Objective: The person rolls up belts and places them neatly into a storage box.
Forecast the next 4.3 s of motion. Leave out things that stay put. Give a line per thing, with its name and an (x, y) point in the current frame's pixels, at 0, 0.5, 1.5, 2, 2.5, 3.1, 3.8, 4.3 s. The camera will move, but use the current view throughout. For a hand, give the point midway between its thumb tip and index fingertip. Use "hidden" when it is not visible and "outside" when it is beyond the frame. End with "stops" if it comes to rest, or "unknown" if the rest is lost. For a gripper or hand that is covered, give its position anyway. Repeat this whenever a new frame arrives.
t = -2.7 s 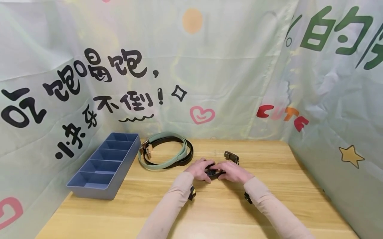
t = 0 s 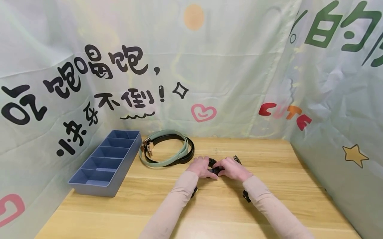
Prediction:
left hand: (216, 170) (216, 171) (217, 171) (217, 171) (215, 169) (217, 170) (214, 164) (216, 160)
right hand: (218, 173) (220, 174) (219, 173) (222, 170) (221, 172) (217, 176) (218, 159) (215, 161)

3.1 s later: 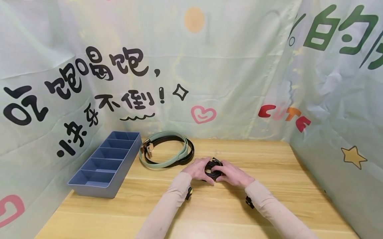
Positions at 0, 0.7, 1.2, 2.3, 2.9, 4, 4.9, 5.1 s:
black belt with dark buckle: (214, 169) (209, 164) (212, 161) (197, 157) (177, 153) (122, 144) (115, 151) (115, 152)
left hand: (217, 172) (213, 165) (215, 161) (202, 156) (182, 153) (126, 139) (116, 151) (116, 152)
right hand: (217, 177) (218, 160) (215, 163) (201, 162) (179, 157) (133, 184) (116, 194) (117, 194)

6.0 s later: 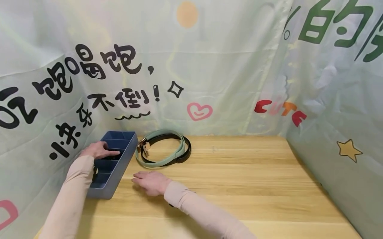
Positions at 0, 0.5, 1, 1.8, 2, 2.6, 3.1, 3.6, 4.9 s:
mint green belt: (160, 148) (160, 148) (161, 148) (163, 147) (163, 146) (178, 141) (203, 147) (216, 151) (227, 155)
left hand: (114, 151) (128, 147) (144, 148) (146, 150) (143, 149) (158, 142) (185, 145) (198, 149) (207, 153)
right hand: (138, 185) (166, 168) (182, 152) (183, 152) (183, 151) (202, 149) (228, 157) (243, 164) (251, 169)

